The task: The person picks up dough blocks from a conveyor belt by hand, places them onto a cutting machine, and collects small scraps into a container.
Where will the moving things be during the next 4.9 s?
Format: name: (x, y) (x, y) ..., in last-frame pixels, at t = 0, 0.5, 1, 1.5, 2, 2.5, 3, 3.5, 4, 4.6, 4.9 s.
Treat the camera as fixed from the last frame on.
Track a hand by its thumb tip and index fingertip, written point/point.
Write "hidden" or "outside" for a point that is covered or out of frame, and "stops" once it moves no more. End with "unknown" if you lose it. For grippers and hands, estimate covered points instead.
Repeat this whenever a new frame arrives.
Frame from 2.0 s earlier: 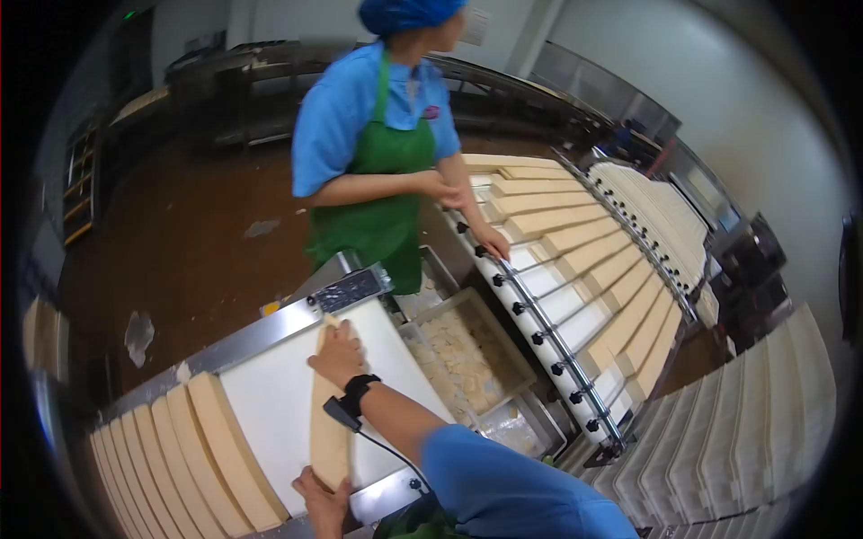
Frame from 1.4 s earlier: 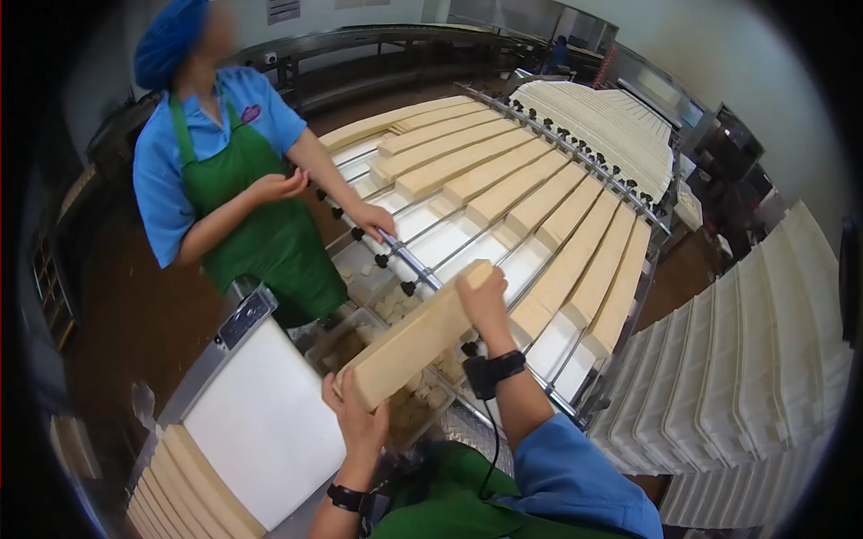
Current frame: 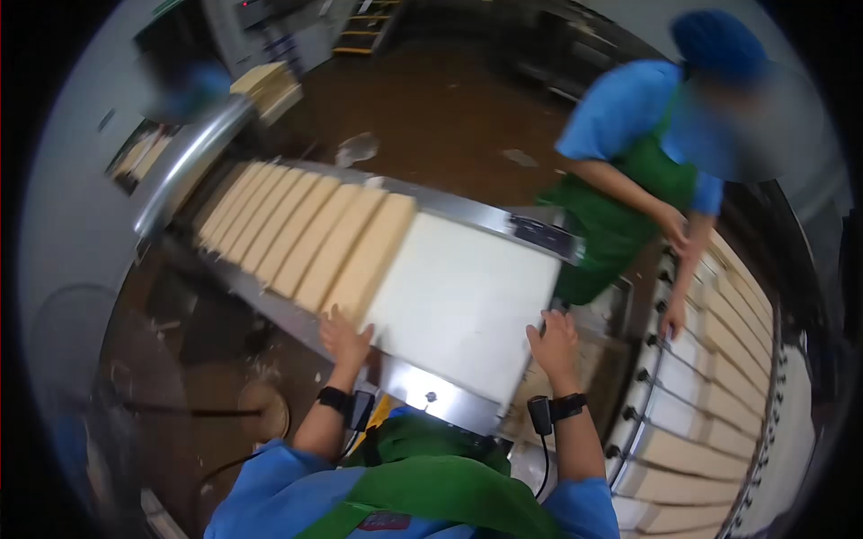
long beige dough block: (369, 261) (376, 264) (436, 290) (610, 378) (673, 410) (684, 418) (699, 424) stops
long beige dough block: (314, 241) (314, 241) (314, 241) (314, 241) (314, 241) (314, 241) (314, 241) (314, 241) (358, 248) (380, 264) (496, 311)
small dough scrap: hidden hidden hidden hidden hidden (660, 397) (595, 386) hidden hidden hidden hidden
left hand: (369, 328)/(332, 306) (367, 329)/(333, 301) (392, 342)/(377, 305) (546, 382)/(560, 344) (642, 405)/(664, 373) (657, 405)/(671, 378) (586, 373)/(602, 354) (351, 310)/(322, 294) (350, 303)/(315, 283) (363, 316)/(337, 289) (435, 370)/(428, 324)
right hand: (528, 330)/(544, 313) (384, 224)/(404, 203) (464, 250)/(501, 241) (662, 377)/(677, 396) (704, 416)/(698, 425) (702, 421)/(709, 419) (660, 399)/(663, 390) (638, 379)/(639, 370) (411, 248)/(428, 226) (401, 224)/(428, 211) (517, 282)/(555, 283)

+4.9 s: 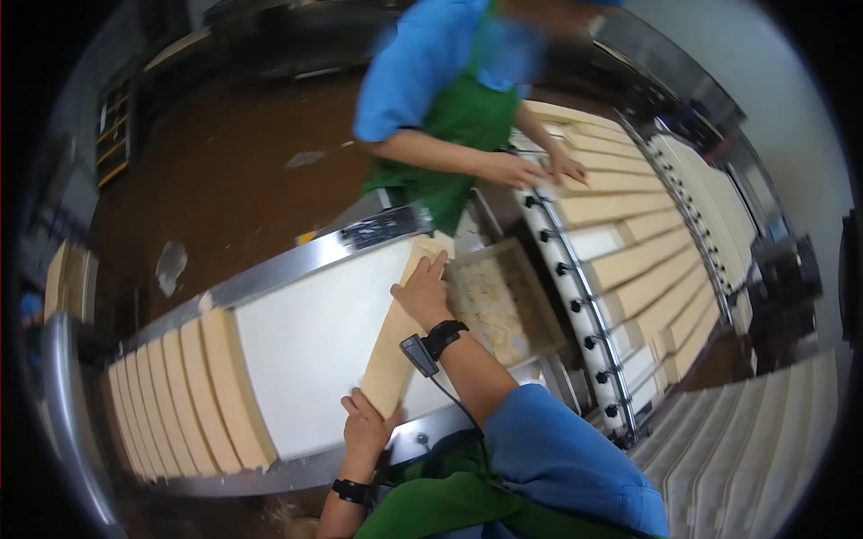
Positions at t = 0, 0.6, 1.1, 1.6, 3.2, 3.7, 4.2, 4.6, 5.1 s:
long beige dough block: (401, 330) (585, 251) (614, 237) (625, 238) hidden hidden hidden hidden hidden
small dough scrap: hidden hidden (586, 245) (561, 291) hidden hidden hidden hidden hidden
left hand: (403, 418)/(360, 390) (564, 278)/(564, 239) (589, 251)/(590, 232) (548, 296)/(547, 280) (309, 447)/(304, 450) unknown
right hand: (395, 289)/(427, 261) (614, 226)/(622, 234) (610, 234)/(616, 224) (577, 251)/(577, 238) (580, 251)/(581, 238) unknown

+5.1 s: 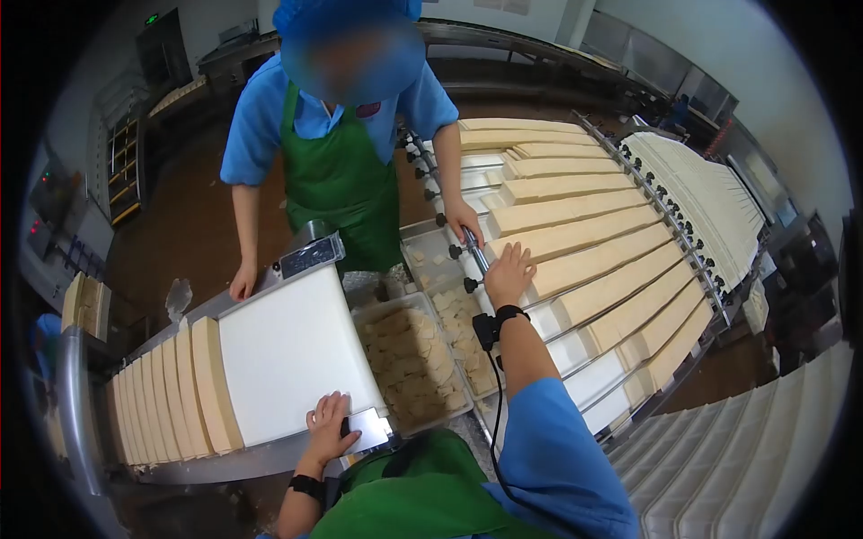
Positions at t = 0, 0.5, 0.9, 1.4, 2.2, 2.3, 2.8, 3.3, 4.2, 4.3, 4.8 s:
long beige dough block: (214, 385) (214, 385) (214, 385) (214, 385) (220, 388) (224, 387) (323, 357) (555, 409) (595, 383) (585, 387) (617, 362)
left hand: (359, 438)/(345, 398) (358, 438)/(344, 398) (356, 436)/(338, 398) (252, 441)/(219, 445) (254, 439)/(223, 434) (255, 439)/(225, 432) (308, 411)/(281, 385) (499, 454)/(518, 420) (552, 405)/(572, 383) (533, 403)/(551, 377) (321, 398)/(301, 380)
right hand: (498, 260)/(512, 244) (498, 259)/(513, 242) (496, 259)/(511, 242) (380, 310)/(381, 286) (200, 342)/(207, 319) (209, 340)/(217, 315) (351, 313)/(388, 296) (606, 363)/(615, 369) (620, 348)/(642, 345) (616, 349)/(639, 346) (453, 326)/(467, 300)

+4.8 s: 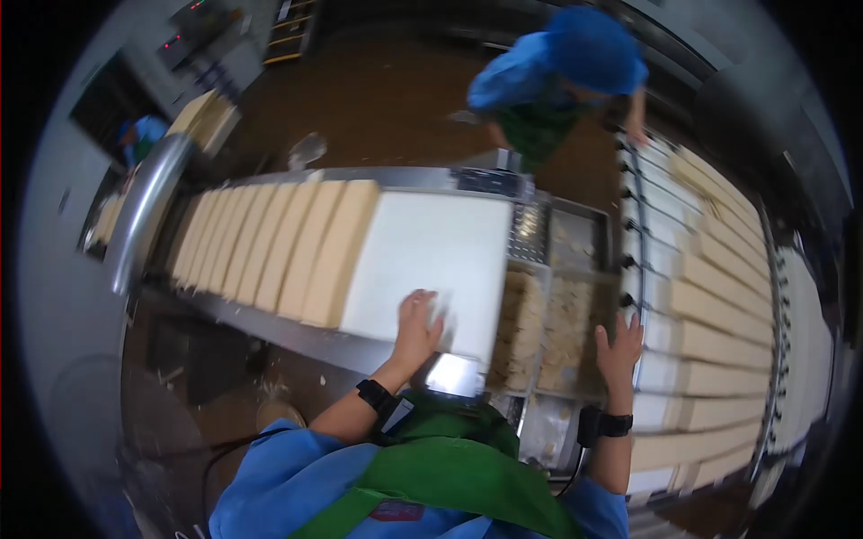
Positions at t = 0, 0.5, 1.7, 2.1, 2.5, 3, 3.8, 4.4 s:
long beige dough block: (340, 253) (356, 257) (618, 451) (629, 495) (645, 491) (659, 488) (675, 485) hidden
left hand: (439, 324)/(430, 297) (338, 324)/(307, 302) (554, 444)/(588, 435) (579, 507)/(599, 522) (594, 500)/(609, 511) (611, 486)/(622, 489) (469, 349)/(463, 348) (470, 366)/(474, 358)
right hand: (598, 331)/(621, 314) (369, 224)/(387, 197) (675, 459)/(680, 469) (681, 475)/(678, 480) (688, 474)/(694, 474) (690, 467)/(699, 477) (612, 335)/(619, 334) (615, 330)/(617, 338)

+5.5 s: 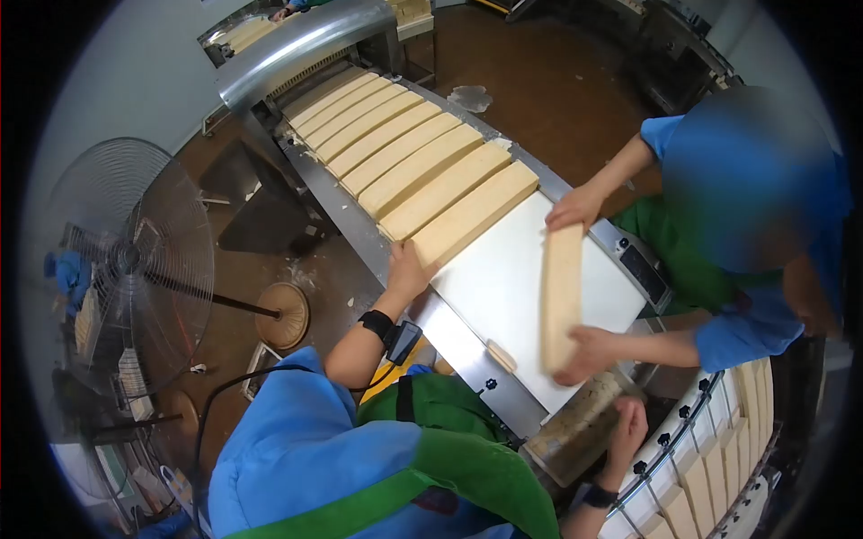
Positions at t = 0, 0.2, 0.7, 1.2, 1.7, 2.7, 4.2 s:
long beige dough block: (472, 217) (476, 206) (477, 204) (565, 295) (630, 495) outside outside
left hand: (432, 262)/(408, 239) (446, 260)/(419, 231) (451, 266)/(426, 230) (492, 326)/(498, 284) (586, 467)/(628, 455) (606, 523)/(628, 528) (553, 438)/(552, 434)
right hand: (628, 402)/(619, 408) (581, 305)/(575, 310) (501, 174)/(526, 168) (597, 277)/(629, 295) (648, 513)/(642, 529) outside (605, 527)/outside

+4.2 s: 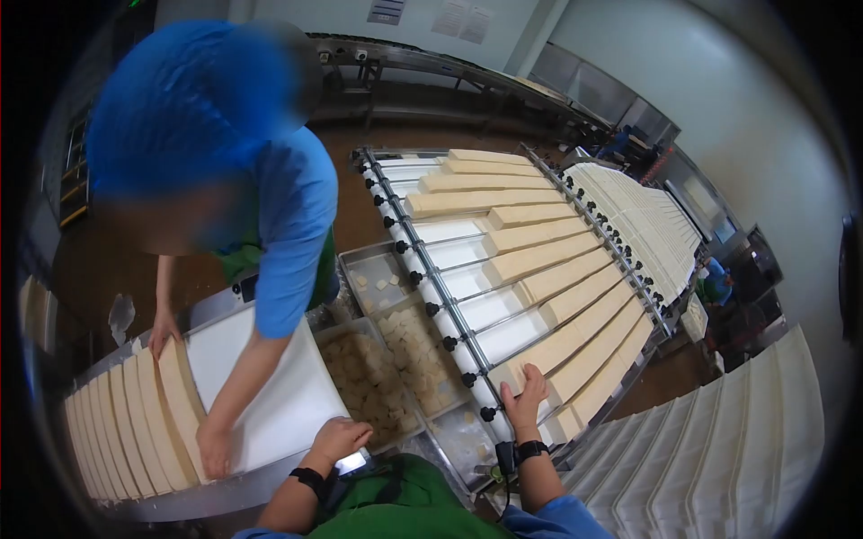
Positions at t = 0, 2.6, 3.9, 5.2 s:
long beige dough block: (154, 424) (154, 424) (142, 403) (555, 308)
left hand: (369, 433)/(366, 431) (313, 422)/(317, 414) (218, 462)/(187, 450) (475, 349)/(477, 320)
right hand: (503, 386)/(527, 367) (487, 380)/(486, 370) (180, 354)/(189, 325) (498, 337)/(497, 323)

